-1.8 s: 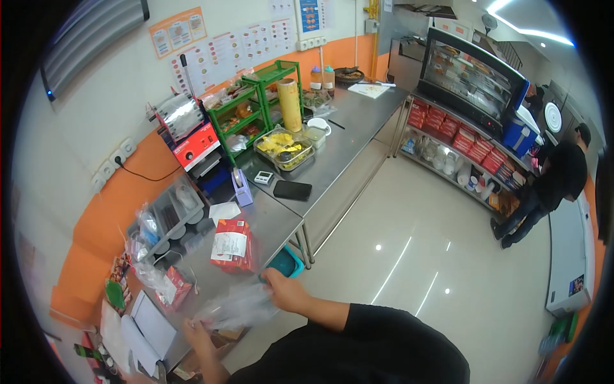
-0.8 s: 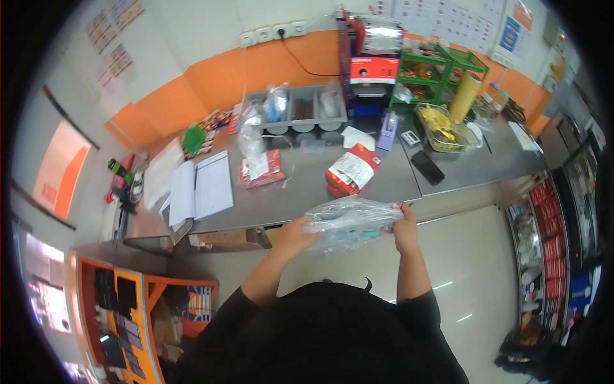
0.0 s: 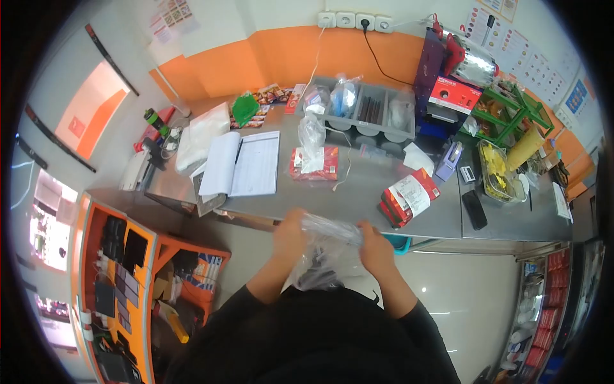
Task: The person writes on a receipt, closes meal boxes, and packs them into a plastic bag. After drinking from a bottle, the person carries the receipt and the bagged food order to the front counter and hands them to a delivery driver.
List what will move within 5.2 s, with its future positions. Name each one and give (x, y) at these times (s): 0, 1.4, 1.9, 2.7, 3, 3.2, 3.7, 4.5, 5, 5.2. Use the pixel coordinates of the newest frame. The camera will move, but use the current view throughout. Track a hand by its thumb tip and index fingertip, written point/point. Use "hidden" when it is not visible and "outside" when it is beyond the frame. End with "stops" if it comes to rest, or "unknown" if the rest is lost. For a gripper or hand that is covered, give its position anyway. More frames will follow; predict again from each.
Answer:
clear plastic bag: (326, 252) (353, 186) (348, 186) (358, 185) (359, 185) (358, 187) (359, 188) (342, 195) stops
red meal box with receipt: (411, 195) (411, 195) (411, 195) (411, 195) (411, 195) (411, 195) (411, 195) (409, 191) (399, 156) (401, 155)
red meal box with logo: (391, 214) (391, 214) (391, 214) (391, 214) (391, 214) (391, 214) (391, 214) (391, 214) (391, 214) (400, 206)
left hand: (303, 226)/(301, 209) (321, 195)/(313, 192) (328, 186)/(323, 184) (330, 198)/(322, 198) (329, 195)/(322, 195) (330, 196)/(323, 196) (325, 194)/(319, 195) (306, 185)/(301, 190) (306, 192)/(300, 193) (310, 192)/(303, 192)
right hand: (365, 240)/(364, 227) (324, 85)/(325, 83) (358, 176)/(350, 180) (320, 101)/(323, 100) (324, 92)/(326, 90) (323, 100)/(325, 96) (340, 121)/(340, 119) (424, 203)/(392, 175) (407, 172)/(387, 139) (412, 206)/(391, 177)

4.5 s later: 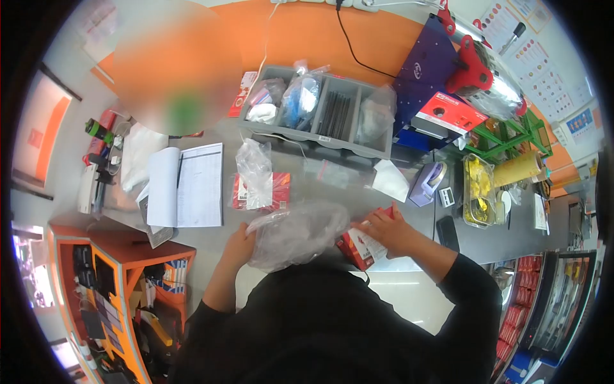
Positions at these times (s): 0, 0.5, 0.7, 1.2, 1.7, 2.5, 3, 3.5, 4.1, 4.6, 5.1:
clear plastic bag: (296, 234) (296, 237) (298, 237) (319, 232) (306, 231) (309, 240) (335, 246) (347, 246) (340, 252) (291, 234) (333, 233)
red meal box with receipt: (374, 237) (368, 186) (369, 185) (369, 185) (369, 185) (369, 185) (369, 185) (368, 186) (349, 188) (324, 242) (337, 232)
red meal box with logo: (351, 252) (351, 252) (363, 245) (397, 243) (301, 231) (306, 238) (324, 244) (333, 241) (333, 241) hidden hidden
left hand: (253, 227)/(249, 229) (253, 236)/(247, 235) (258, 235)/(251, 233) (284, 220)/(278, 212) (270, 212)/(272, 214) (261, 253)/(254, 248) (268, 223)/(282, 212) (282, 242)/(295, 223) (262, 228)/(290, 224) (254, 213)/(278, 211) (312, 261)/(318, 243)
right hand: (391, 252)/(355, 221) (375, 206)/(354, 165) (377, 248)/(354, 215) (413, 266)/(409, 220) (313, 249)/(304, 206) (347, 247)/(353, 249) (400, 241)/(398, 230) (376, 196)/(365, 163) (362, 216)/(335, 152) (330, 268)/(307, 214) (332, 256)/(331, 211)

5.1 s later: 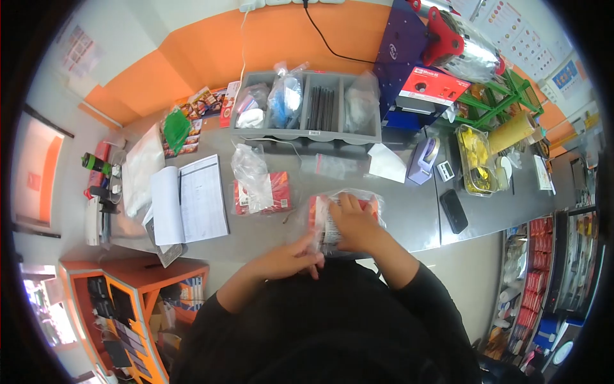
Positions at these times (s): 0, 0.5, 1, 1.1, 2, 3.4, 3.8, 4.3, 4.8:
clear plastic bag: (336, 221) (347, 232) (357, 229) (362, 224) (347, 236) (345, 236) (332, 232) (349, 229) (354, 229)
red meal box with receipt: (341, 221) (341, 233) (344, 232) (348, 224) (338, 230) stops
left hand: (319, 251)/(323, 233) (319, 246)/(321, 221) (317, 234)/(315, 217) (321, 231)/(317, 212) (331, 225)/(322, 191) (345, 241)/(348, 211) (340, 241)/(345, 221) (359, 241)/(358, 223) (343, 223)/(343, 215)
right hand: (339, 245)/(331, 200) (367, 250)/(363, 212) (409, 247)/(408, 244) (414, 228)/(415, 225) (357, 218)/(344, 211) (338, 245)/(337, 233) (339, 238)/(341, 223) (356, 233)/(356, 220) (396, 243)/(394, 221)

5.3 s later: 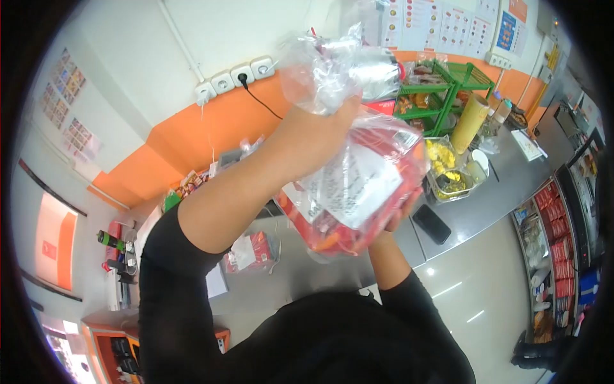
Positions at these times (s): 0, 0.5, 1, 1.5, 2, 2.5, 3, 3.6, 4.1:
clear plastic bag: (347, 163) (384, 180) (329, 261) (311, 275) (307, 274) (308, 275) (302, 283) (301, 286) (293, 275)
red meal box with receipt: (352, 182) (380, 195) (316, 251) (301, 280) (301, 280) (305, 280) (303, 279) (298, 275) (298, 275)
left hand: (361, 92)/(352, 95) (341, 156)/(344, 145) (308, 243)/(308, 237) (294, 279)/(295, 270) (297, 276)/(294, 270) (298, 280)/(297, 272) (294, 286)/(294, 278) (294, 287)/(296, 278) (292, 275)/(288, 268)
right hand: (347, 205)/(393, 192) (368, 209)/(371, 183) (315, 227)/(296, 240) (327, 198)/(330, 210) (314, 178)/(316, 177) (324, 169)/(324, 168) (303, 248)/(302, 245) (298, 271)/(294, 268) (301, 270)/(296, 264)

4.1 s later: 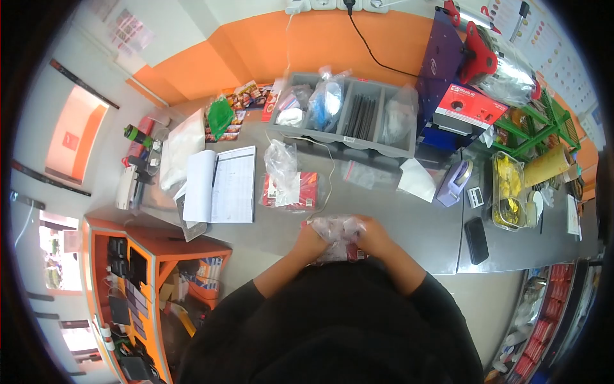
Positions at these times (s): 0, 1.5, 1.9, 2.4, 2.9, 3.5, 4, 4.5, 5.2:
clear plastic bag: (337, 236) (330, 225) (329, 223) (330, 225) (330, 226) (328, 228) (341, 223) (343, 231) (388, 187)
red meal box with receipt: (336, 238) (336, 238) (336, 238) (336, 238) (336, 238) (336, 238) (336, 238) (341, 242) (350, 209)
left hand: (336, 236)/(334, 226) (336, 234)/(335, 227) (339, 229)/(338, 223) (337, 228)/(337, 221) (335, 231)/(335, 222) (334, 232)/(334, 225) (340, 229)/(337, 223) (314, 249)/(317, 245) (302, 226)/(311, 215)
right hand: (347, 233)/(345, 225) (353, 231)/(358, 228) (354, 235)/(357, 235) (354, 238)/(357, 239) (353, 234)/(355, 233) (359, 232)/(360, 230) (350, 255)/(350, 255) (376, 247)/(374, 231) (417, 216)/(420, 213)

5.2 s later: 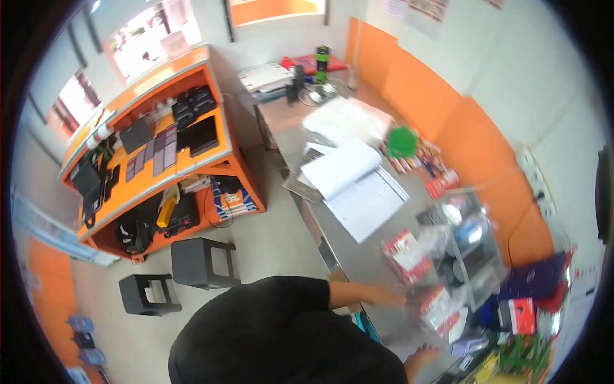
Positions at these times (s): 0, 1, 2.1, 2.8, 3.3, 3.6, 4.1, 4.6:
black and green drinking bottle: (321, 63) (321, 63) (257, 60) (170, 128) (149, 132) (125, 126) (122, 121) (130, 128)
small green bottle cap: hidden hidden (264, 38) (202, 58) (155, 83) (173, 84) (197, 90) (198, 97)
left hand: (406, 292)/(405, 287) (192, 224)/(196, 229) (193, 104)/(194, 91) (159, 137)/(152, 121) (135, 137)/(130, 118) (113, 116)/(106, 105) (109, 108)/(104, 102) (119, 117)/(111, 108)
right hand: (440, 344)/(437, 343) (321, 55)/(334, 50) (251, 53)/(262, 37) (162, 104)/(171, 106) (149, 90)/(158, 83) (169, 85)/(179, 81) (192, 90)/(201, 88) (194, 98)/(201, 94)

